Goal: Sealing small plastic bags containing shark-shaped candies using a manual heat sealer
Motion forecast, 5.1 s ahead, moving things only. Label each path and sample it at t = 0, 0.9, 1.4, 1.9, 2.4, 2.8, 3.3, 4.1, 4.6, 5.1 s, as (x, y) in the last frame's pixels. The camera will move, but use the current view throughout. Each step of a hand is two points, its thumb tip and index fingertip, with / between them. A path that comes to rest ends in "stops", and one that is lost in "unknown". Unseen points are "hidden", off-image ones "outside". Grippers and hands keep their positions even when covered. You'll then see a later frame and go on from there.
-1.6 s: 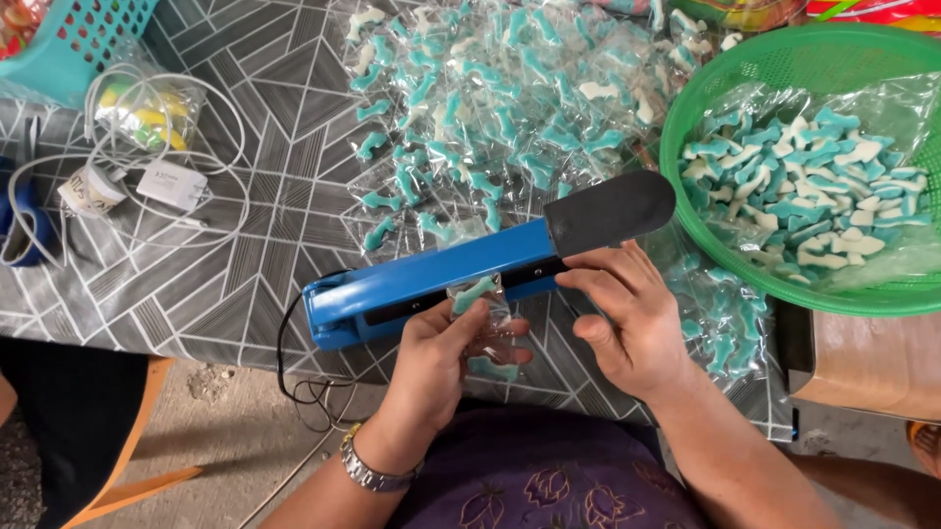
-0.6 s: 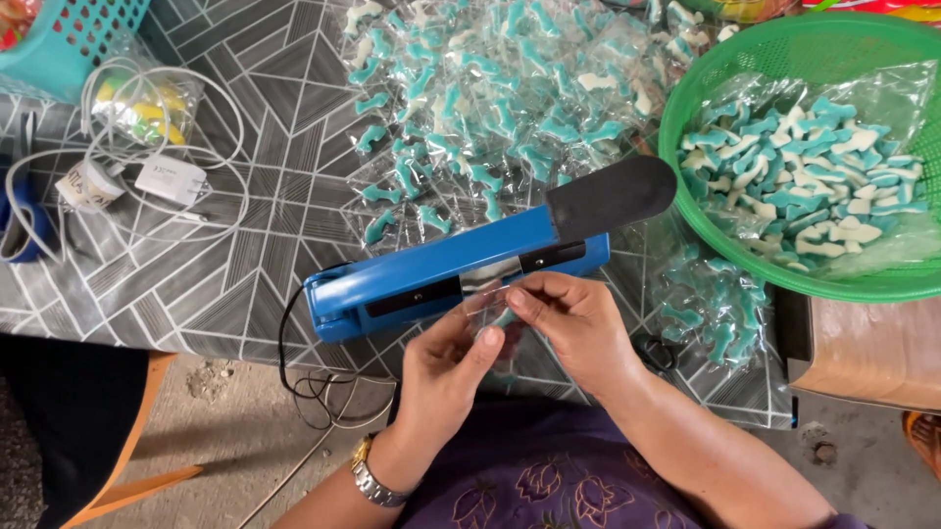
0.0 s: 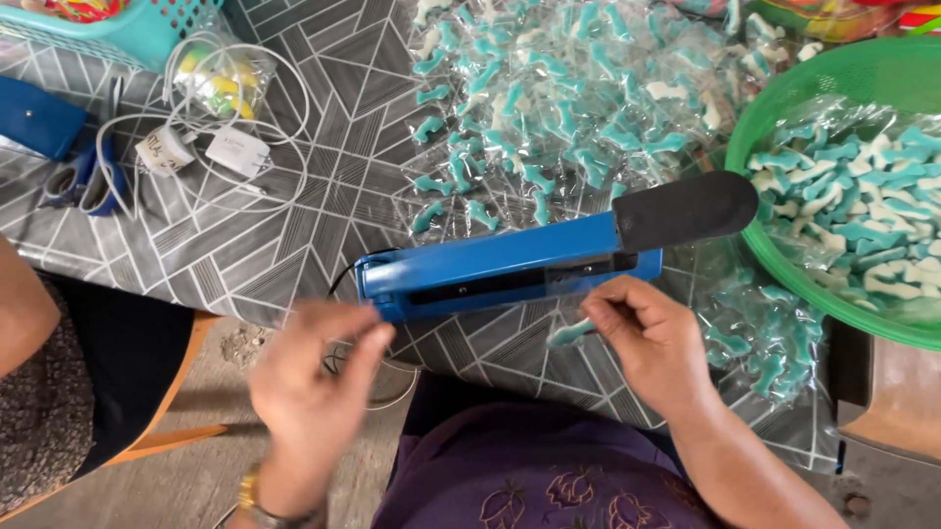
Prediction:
narrow clear plastic bag of shark candies: (572, 312) (574, 304) (542, 313) (539, 325) (534, 312) (540, 321) stops
left hand: (408, 334)/(378, 306) (404, 331)/(368, 246) (538, 336)/(540, 325) (552, 339)/(554, 341) (546, 320)/(551, 341) (541, 322)/(562, 332) (540, 324)/(523, 359) (561, 324)/(553, 335) (558, 327)/(551, 332) (550, 331)/(562, 331)
right hand: (592, 311)/(583, 309) (602, 296)/(580, 290) (554, 279)/(540, 278) (571, 278)/(578, 258) (553, 367)/(546, 311) (596, 113)/(624, 89) (587, 167)/(588, 140) (574, 166)/(593, 199) (572, 170)/(588, 192) (562, 180)/(584, 195)

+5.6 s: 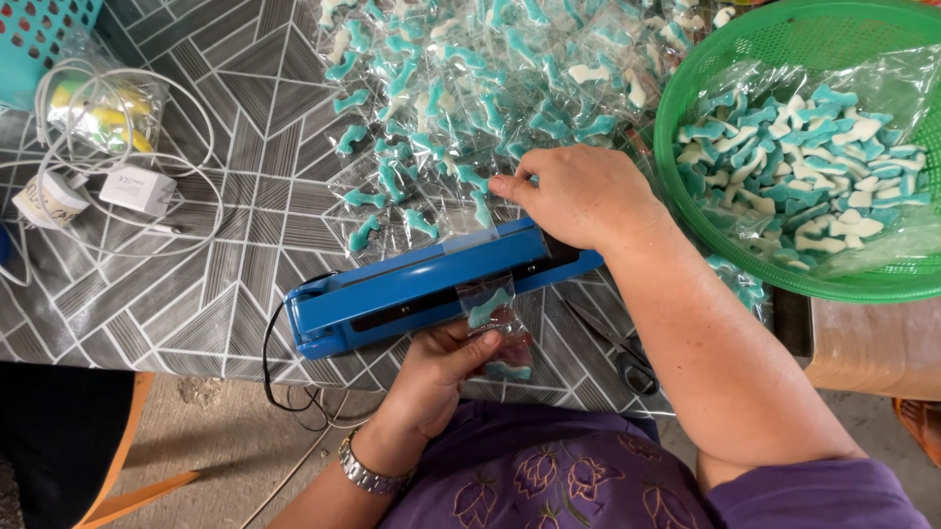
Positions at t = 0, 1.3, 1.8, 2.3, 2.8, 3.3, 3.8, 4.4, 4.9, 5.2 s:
left hand: (497, 335)/(513, 325) (493, 350)/(499, 317) (492, 353)/(498, 325) (490, 350)/(500, 330) (494, 347)/(514, 331) (498, 345)/(514, 327) (489, 342)/(512, 322) (491, 339)/(518, 326) (491, 336)/(511, 329) (488, 333)/(486, 349)
right hand: (493, 182)/(520, 187) (497, 355)/(493, 261) (459, 390)/(450, 279) (462, 122)/(543, 80) (505, 174)/(531, 147) (501, 183)/(520, 175) (507, 174)/(523, 181) (505, 179)/(521, 160) (494, 192)/(525, 170) (494, 190)/(530, 153)

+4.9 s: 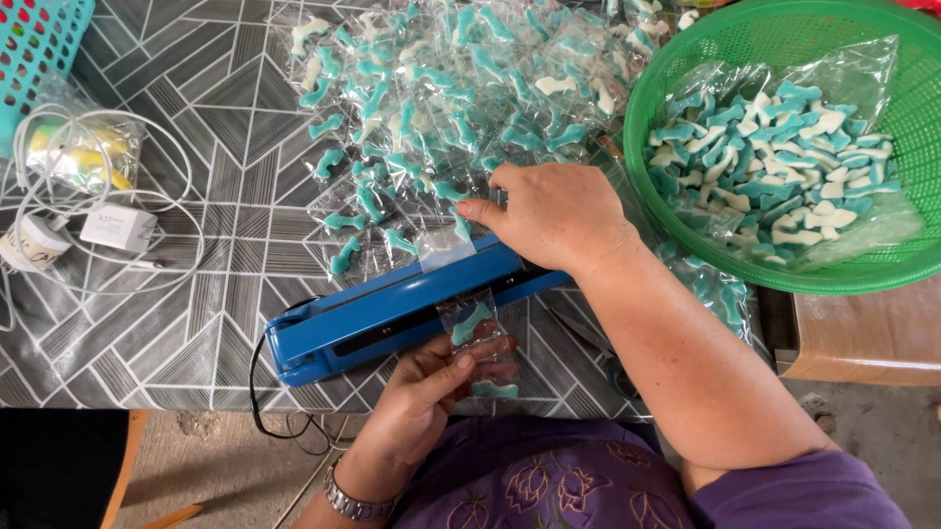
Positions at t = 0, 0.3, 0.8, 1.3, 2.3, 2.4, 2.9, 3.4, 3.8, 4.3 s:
narrow clear plastic bag of shark candies: (478, 338) (476, 338) (478, 339) (476, 340) (472, 346) (474, 345) (479, 347) (480, 355) (479, 340) (495, 366)
left hand: (471, 353)/(492, 345) (468, 350)/(467, 366) (471, 360)/(488, 344) (477, 374)/(490, 331) (479, 377)/(483, 356) (478, 378)/(484, 335) (468, 347)/(481, 308) (479, 349)/(488, 306) (481, 329)/(492, 290) (508, 379)/(483, 285)
right hand: (466, 210)/(498, 186) (466, 209)/(502, 169) (488, 165)/(529, 173) (531, 343)/(515, 258) (473, 386)/(436, 276) (482, 375)/(449, 270) (591, 316)/(539, 261) (494, 366)/(472, 271) (578, 332)/(525, 266) (537, 318)/(520, 292)

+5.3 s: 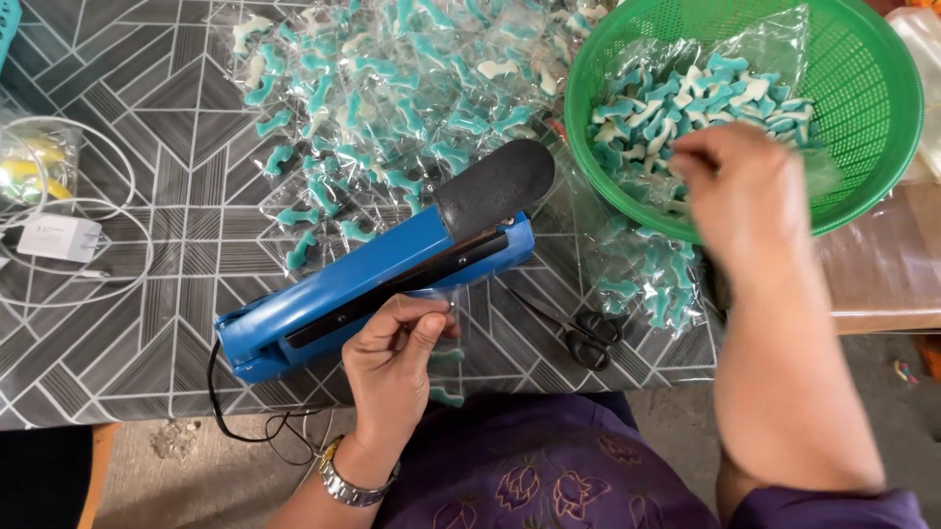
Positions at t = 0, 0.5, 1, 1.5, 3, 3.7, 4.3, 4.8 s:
narrow clear plastic bag of shark candies: (443, 345) (454, 350) (430, 360) (454, 341) (442, 368) (436, 379) (449, 360) (451, 365)
blue and white shark candy: hidden hidden hidden (596, 247) (460, 335) (435, 361) (442, 342) (451, 344)
left hand: (439, 320)/(444, 311) (449, 321)/(447, 314) (423, 333)/(438, 317) (451, 333)/(458, 295) (448, 344)/(445, 324) (432, 344)/(425, 331) (462, 356)/(419, 289) (463, 356)/(451, 327)
right hand: (674, 164)/(673, 156) (697, 174)/(686, 181) (702, 175)/(692, 182) (606, 247)/(600, 224) (476, 338)/(462, 328) (448, 364)/(439, 345) (473, 350)/(458, 327) (476, 342)/(471, 300)

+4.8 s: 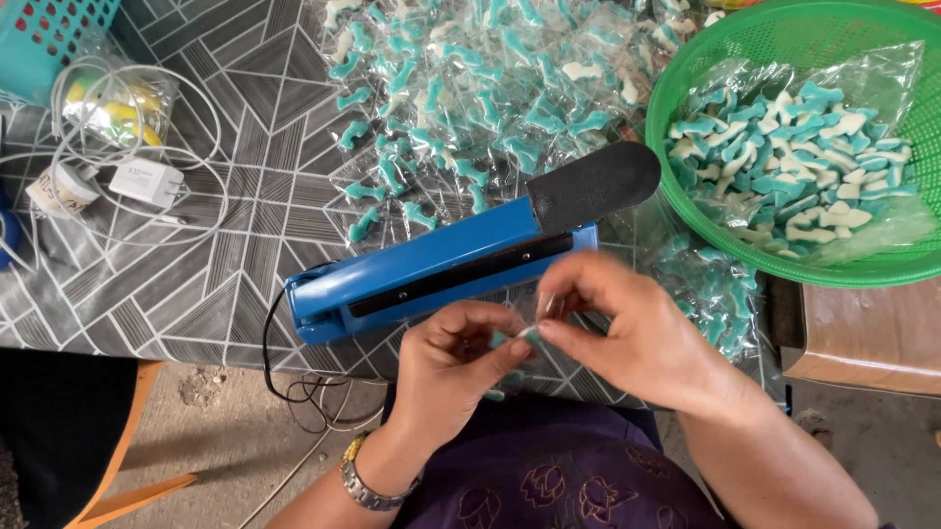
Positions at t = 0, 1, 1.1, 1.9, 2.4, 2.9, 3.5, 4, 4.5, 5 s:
narrow clear plastic bag of shark candies: (512, 357) (501, 354) (505, 354) (499, 321) (492, 328) (487, 333) (494, 333) stops
blue and white shark candy: (515, 336) (507, 342) (505, 336) (496, 288) hidden hidden (476, 299) (487, 293) stops
left hand: (524, 351)/(515, 320) (476, 333)/(454, 336) (473, 323)/(457, 334) (474, 309)/(465, 267) (471, 321)/(450, 276) (490, 347)/(478, 310) (499, 310)/(508, 313) (488, 316)/(512, 313) (489, 317)/(511, 317) (494, 320)/(510, 326)
right hand: (541, 338)/(541, 296) (537, 311)/(547, 292) (529, 300)/(544, 281) (508, 260)/(515, 255) (486, 306)/(469, 267) (490, 300)/(469, 267) (490, 303)/(471, 267) (590, 277)/(582, 244) (503, 162)/(530, 113) (511, 167)/(521, 164)

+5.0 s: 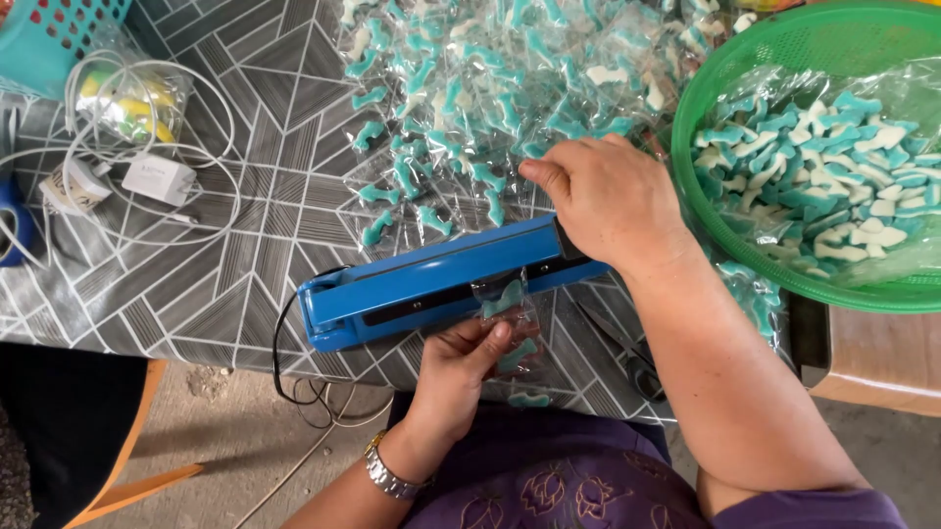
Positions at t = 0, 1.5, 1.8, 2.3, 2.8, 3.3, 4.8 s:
blue heat sealer with black handle: (460, 276) (443, 274) (437, 275) (448, 273) (450, 280) (464, 279) (457, 268)
left hand: (509, 326)/(525, 331) (518, 325)/(530, 301) (513, 329)/(528, 309) (515, 336)/(528, 312) (521, 338)/(531, 316) (512, 329)/(527, 312) (534, 329)/(547, 314)
right hand: (531, 167)/(541, 162) (519, 173)/(538, 167) (520, 175)/(539, 159) (536, 157)/(560, 159) (536, 161)/(561, 167) (578, 154)/(604, 187) (571, 169)/(575, 180)

